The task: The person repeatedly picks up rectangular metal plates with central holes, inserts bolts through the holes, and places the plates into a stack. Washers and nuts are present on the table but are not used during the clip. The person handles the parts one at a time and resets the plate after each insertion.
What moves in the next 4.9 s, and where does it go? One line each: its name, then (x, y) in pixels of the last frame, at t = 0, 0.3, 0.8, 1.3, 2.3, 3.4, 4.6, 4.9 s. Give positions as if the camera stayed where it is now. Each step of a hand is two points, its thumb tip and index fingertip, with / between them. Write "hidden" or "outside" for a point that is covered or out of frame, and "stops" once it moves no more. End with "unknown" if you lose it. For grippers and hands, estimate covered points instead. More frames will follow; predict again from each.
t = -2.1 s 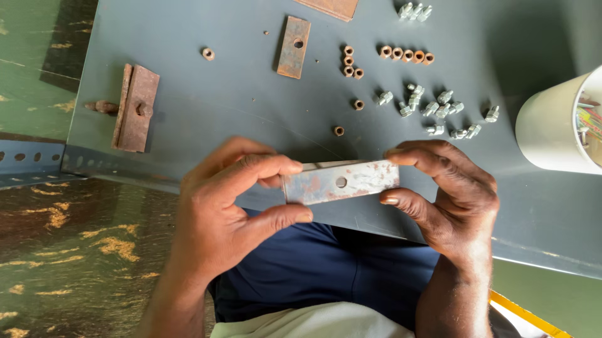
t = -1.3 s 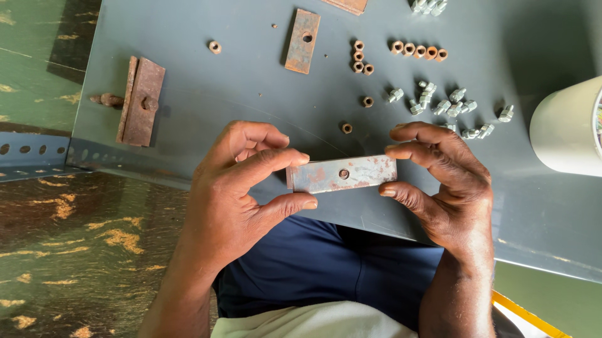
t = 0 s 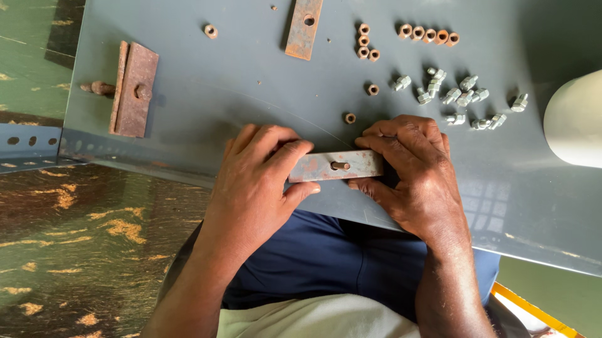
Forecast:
smooth brown metal plate: outside outside outside outside outside (505, 90) (408, 191) (376, 196)
left hand: (314, 191)/(308, 146) (313, 188)/(306, 146) (320, 188)/(310, 147) (322, 191)/(310, 141) (292, 145)/(286, 116) (281, 139)/(275, 105) (339, 225)/(321, 154) (355, 226)/(352, 157)
right hand: (348, 189)/(361, 139) (351, 188)/(361, 142) (354, 188)/(365, 142) (362, 196)/(376, 136) outside (531, 140)/(448, 116) (421, 204)/(455, 164) (391, 206)/(412, 167)

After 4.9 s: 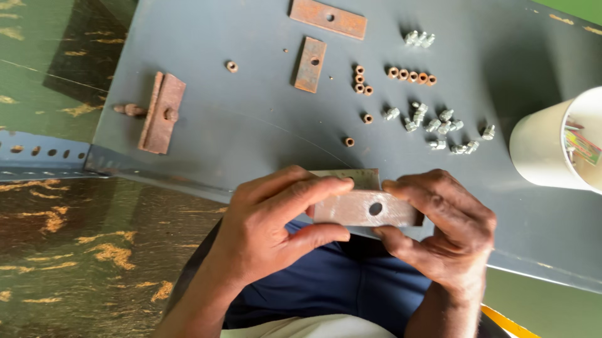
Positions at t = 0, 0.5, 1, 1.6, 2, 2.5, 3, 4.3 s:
smooth brown metal plate: (369, 208) (348, 196) (342, 193) (333, 192) stops
left hand: (348, 238)/(346, 176) (324, 225)/(314, 169) (321, 222)/(307, 171) (313, 218)/(301, 176) (313, 215)/(304, 170) (313, 214)/(303, 172) (312, 216)/(304, 171) (302, 220)/(293, 173)
right hand: (379, 221)/(397, 186) (372, 223)/(397, 175) (364, 223)/(378, 174) (352, 214)/(364, 169) (348, 214)/(362, 165) (348, 212)/(358, 168) (349, 214)/(361, 166) (355, 215)/(366, 166)

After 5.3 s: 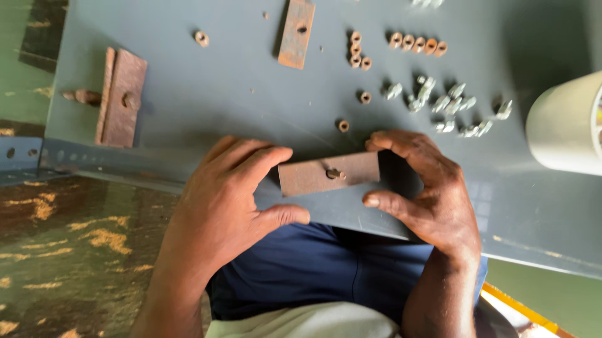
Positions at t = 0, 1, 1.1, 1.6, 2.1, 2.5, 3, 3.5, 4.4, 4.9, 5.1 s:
long rust-speckled metal plate: hidden outside outside (344, 102) (375, 176) (373, 198) (348, 169) (344, 177) (333, 173) stops
left hand: (305, 215)/(284, 151) (280, 160)/(272, 139) (281, 160)/(273, 140) (292, 167)/(257, 102) (343, 196)/(326, 159) (342, 213)/(320, 179) (312, 175)/(310, 139) (325, 204)/(312, 154) (316, 202)/(302, 157) (315, 199)/(302, 152) (316, 199)/(303, 152)
right hand: (362, 203)/(377, 142) outside (352, 2)/outside (398, 49)/(415, 78) (400, 141)/(438, 173) (399, 180)/(449, 165) (383, 192)/(411, 134) (374, 198)/(387, 145) (359, 192)/(371, 143) (358, 189)/(365, 144) (359, 189)/(366, 144)

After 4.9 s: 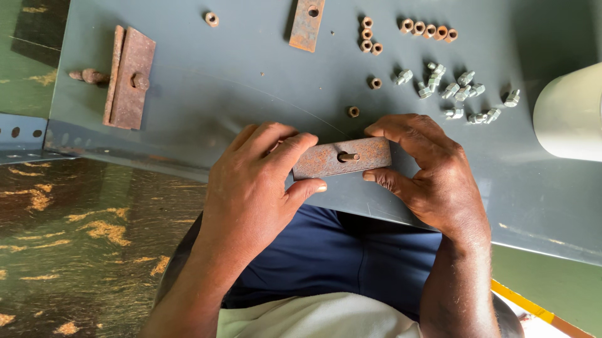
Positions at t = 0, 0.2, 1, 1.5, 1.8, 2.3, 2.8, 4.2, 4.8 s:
short rusty metal plate: (308, 21) (308, 21) (308, 21) (308, 21) (309, 27) (403, 101) (340, 147) (262, 102) (260, 104)
left hand: (321, 186)/(310, 137) (322, 186)/(311, 138) (322, 185)/(311, 137) (328, 192)/(309, 139) (334, 195)/(302, 129) (312, 144)/(287, 105) (317, 169)/(315, 123) (257, 113)/(242, 86) (327, 192)/(319, 114)
right hand: (364, 176)/(372, 130) (364, 177)/(373, 131) (384, 168)/(392, 109) (342, 28)/(305, 6) (333, 26)/(324, 4) (400, 98)/(440, 84) (382, 140)/(413, 121) (407, 135)/(417, 123) (354, 179)/(367, 113)

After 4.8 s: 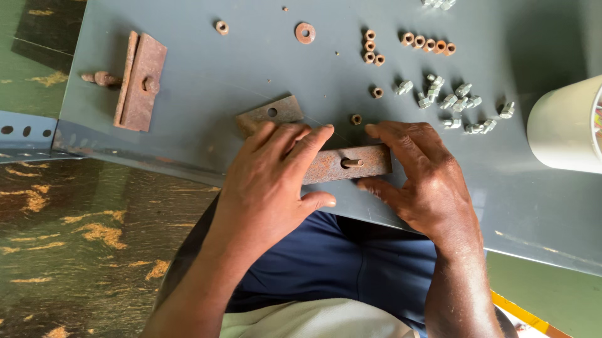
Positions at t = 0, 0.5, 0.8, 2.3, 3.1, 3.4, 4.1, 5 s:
long rust-speckled metal plate: (344, 163) (344, 166) (346, 167) (349, 151) (305, 130) (291, 140) (164, 127) (322, 177)
long rusty bolt: (353, 163) (351, 166) (350, 166) (345, 154) (391, 163) (371, 167) (393, 124) (436, 133)
stack of rusty metal plates: hidden hidden hidden (358, 166) (332, 129) (319, 142) (199, 111) (340, 158)
left hand: (332, 200)/(327, 125) (313, 188)/(312, 132) (311, 192)/(311, 139) (348, 199)/(319, 127) (353, 179)/(343, 156) (347, 184)/(343, 157) (257, 144)/(247, 118) (312, 183)/(304, 161)
right hand: (358, 188)/(372, 125) (364, 181)/(365, 129) (368, 178)/(367, 128) (377, 170)/(366, 120) (410, 180)/(392, 133) (358, 176)/(370, 153) (421, 123)/(412, 113) (457, 152)/(459, 148)

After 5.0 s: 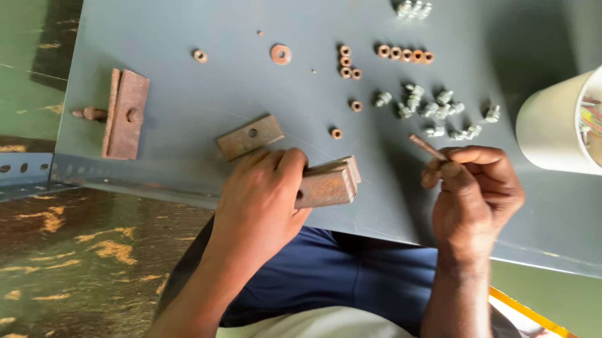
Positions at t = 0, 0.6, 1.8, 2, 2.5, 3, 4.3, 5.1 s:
long rust-speckled metal plate: (315, 191) (354, 181) (342, 179) (342, 179) (342, 179) (342, 179) (342, 179) (346, 171)
long rusty bolt: (431, 149) (425, 170) (244, 142) (264, 131) (289, 139) (318, 159) (293, 168) (260, 166)
rusty flat washer: (280, 54) (280, 54) (280, 54) (319, 61) (315, 84) (332, 111) (277, 208) hidden
stack of rusty metal plates: (334, 171) (355, 167) hidden hidden hidden hidden hidden hidden
left hand: (306, 195)/(297, 173) (343, 206)/(328, 154) (246, 160)/(258, 153) (253, 156)/(266, 143) (281, 178)/(288, 139) (303, 200)/(309, 157) (274, 243)/(304, 155) (270, 169)/(268, 161)
right hand: (454, 167)/(455, 163) (445, 181)/(452, 172) (351, 87)/(345, 73) (327, 64)/(323, 46) (340, 97)/(346, 83) (360, 123)/(359, 110) (302, 220)/(308, 202) (364, 189)/(370, 148)

